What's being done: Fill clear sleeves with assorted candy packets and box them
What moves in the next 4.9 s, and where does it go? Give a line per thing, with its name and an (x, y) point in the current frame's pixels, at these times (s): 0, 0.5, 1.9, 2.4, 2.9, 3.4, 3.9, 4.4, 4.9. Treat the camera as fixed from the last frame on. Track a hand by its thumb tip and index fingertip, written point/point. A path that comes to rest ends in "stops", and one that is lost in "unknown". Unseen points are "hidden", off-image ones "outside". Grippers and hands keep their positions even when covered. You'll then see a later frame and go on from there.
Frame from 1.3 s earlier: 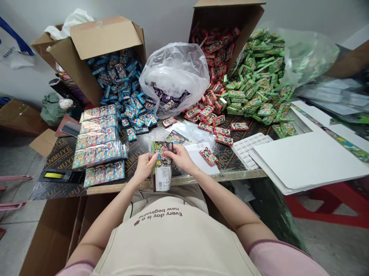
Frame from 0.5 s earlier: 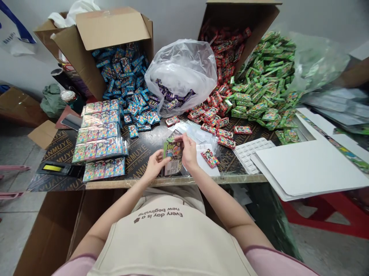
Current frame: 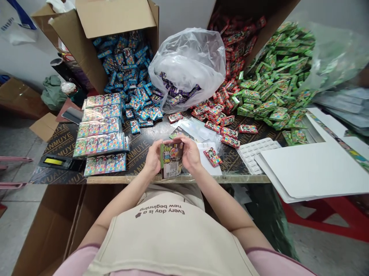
clear sleeve with printed header card: (171, 159) (175, 161) (174, 163) (156, 155) (163, 159) stops
blue candy packet: hidden hidden hidden (156, 113) (155, 142) (161, 147) (164, 149) (189, 155) (182, 158)
left hand: (162, 139)/(170, 142) (175, 151)/(173, 150) (169, 154)/(171, 153) (142, 158)/(138, 153) (154, 143)/(147, 133) (161, 144)/(159, 143) (163, 143)/(155, 138) (165, 170)/(170, 149) (163, 169)/(167, 144)
right hand: (182, 139)/(177, 139) (186, 147)/(180, 147) (185, 154)/(182, 148) (152, 116)/(158, 107) (161, 139)/(161, 133) (170, 145)/(164, 141) (168, 157)/(169, 142) (182, 162)/(188, 145) (178, 170)/(181, 146)

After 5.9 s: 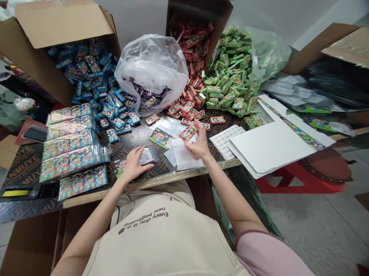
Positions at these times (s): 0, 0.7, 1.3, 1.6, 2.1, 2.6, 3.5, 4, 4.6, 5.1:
clear sleeve with printed header card: (138, 161) (140, 160) (142, 155) (143, 157) (139, 157) (141, 153) (138, 157) (133, 157) (132, 159) (140, 157)
red candy packet: (188, 133) (159, 151) hidden hidden hidden (147, 148) (170, 129) stops
purple candy packet: hidden hidden hidden hidden hidden hidden (150, 101) (146, 119) (154, 142) (156, 152)
left hand: (152, 163)/(146, 146) (142, 169)/(141, 146) (145, 164)/(141, 143) (145, 164)/(143, 148) (145, 165)/(141, 146) (143, 161)/(144, 155) (143, 165)/(141, 147) (144, 151)/(142, 144) (145, 147)/(145, 148) (147, 166)/(140, 140)
right hand: (186, 139)/(195, 120) (156, 160)/(156, 142) (157, 154)/(157, 138) (197, 104)/(213, 92) (201, 104)/(201, 97) (155, 150)/(151, 152) (155, 105)/(150, 101) (150, 116)/(144, 116) (155, 150)/(152, 132) (157, 164)/(154, 143)

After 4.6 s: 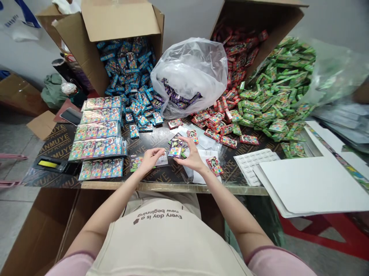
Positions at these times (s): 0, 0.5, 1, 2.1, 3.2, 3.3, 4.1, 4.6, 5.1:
clear sleeve with printed header card: (151, 160) (158, 159) (155, 165) (165, 161) (160, 169) (159, 167) (150, 168) (153, 164) (168, 158)
red candy packet: (193, 136) (193, 136) (193, 138) (183, 160) hidden hidden hidden hidden hidden
purple candy packet: (176, 148) (176, 159) hidden hidden hidden hidden hidden hidden hidden
green candy packet: (237, 130) (237, 130) (237, 130) (237, 130) (238, 128) (239, 129) (172, 166) (173, 160) hidden
left hand: (166, 152)/(165, 151) (162, 170)/(162, 143) (162, 173)/(175, 157) (171, 170)/(167, 140) (162, 176)/(174, 163) (162, 175)/(169, 165) (176, 164)/(174, 167) (154, 174)/(157, 149) (162, 148)/(161, 145)
right hand: (175, 157)/(177, 138) (174, 171)/(175, 149) (193, 145)/(191, 127) (185, 170)/(185, 156) (237, 129)/(246, 125) (240, 131)/(248, 126) (174, 180)/(175, 153) (173, 170)/(173, 150) (183, 134)/(190, 129)

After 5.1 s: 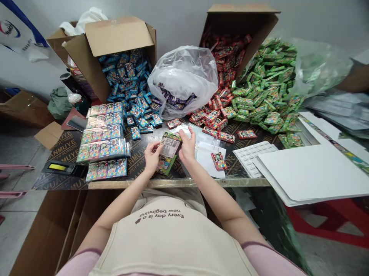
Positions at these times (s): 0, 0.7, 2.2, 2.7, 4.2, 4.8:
clear sleeve with printed header card: (168, 153) (170, 159) stops
left hand: (162, 145)/(161, 142) (163, 144)/(164, 140) (169, 149)/(175, 148) (168, 148)/(174, 147) (168, 152)/(167, 151) (171, 150)/(171, 146)
right hand: (180, 130)/(187, 126) (176, 142)/(179, 135) (215, 145)/(216, 144) (214, 148)/(216, 147) (165, 148)/(172, 147) (178, 138)/(176, 135)

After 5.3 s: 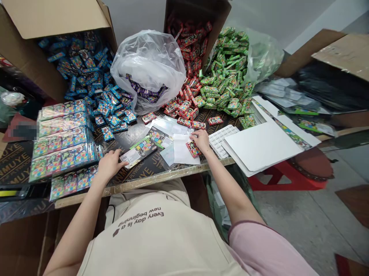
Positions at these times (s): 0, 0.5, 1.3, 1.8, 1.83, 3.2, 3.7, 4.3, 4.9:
clear sleeve with printed header card: (137, 153) (148, 146) (138, 160) (139, 161) (138, 161) (124, 166) (122, 166) (124, 159) (62, 191)
left hand: (130, 161)/(123, 153) (152, 151)/(147, 130) (134, 141)/(135, 138) (138, 143)/(140, 139) (138, 143)/(140, 139) (131, 148)/(131, 149) (135, 148)/(129, 151) (127, 166)/(127, 160) (90, 187)/(88, 179)
right hand: (191, 136)/(190, 135) (191, 138)/(191, 137) (192, 139)/(189, 138) (192, 140)/(190, 142) (193, 140)/(190, 141) (127, 142)/(135, 142) (123, 146)/(133, 146) (143, 135)/(145, 130) (153, 150)/(151, 146)

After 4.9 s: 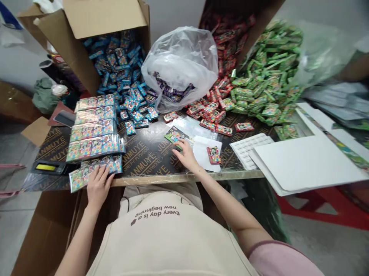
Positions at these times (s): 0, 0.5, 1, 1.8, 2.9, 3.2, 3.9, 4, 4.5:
red candy packet: (214, 155) (214, 155) (214, 155) (214, 155) (214, 155) (214, 155) (204, 147) (185, 150) (175, 151)
white sticker sheet: (205, 155) (205, 155) (193, 159) (168, 157) (169, 162) (171, 162) stops
empty clear sleeve: hidden hidden hidden hidden hidden hidden (193, 157) (193, 157) (201, 159)
left hand: (113, 175)/(112, 168) (139, 169)/(142, 164) (179, 158)/(167, 131) (160, 153)/(156, 153) (160, 153)/(158, 156) (162, 156)/(159, 157) (161, 143)/(158, 146) stops
right hand: (173, 150)/(172, 146) (205, 145)/(207, 140) (191, 160)/(194, 164) (177, 154)/(178, 149) (177, 151)/(178, 149) (172, 154)/(174, 157) (199, 151)/(205, 140) (182, 155)/(185, 143) (206, 160)/(205, 151)

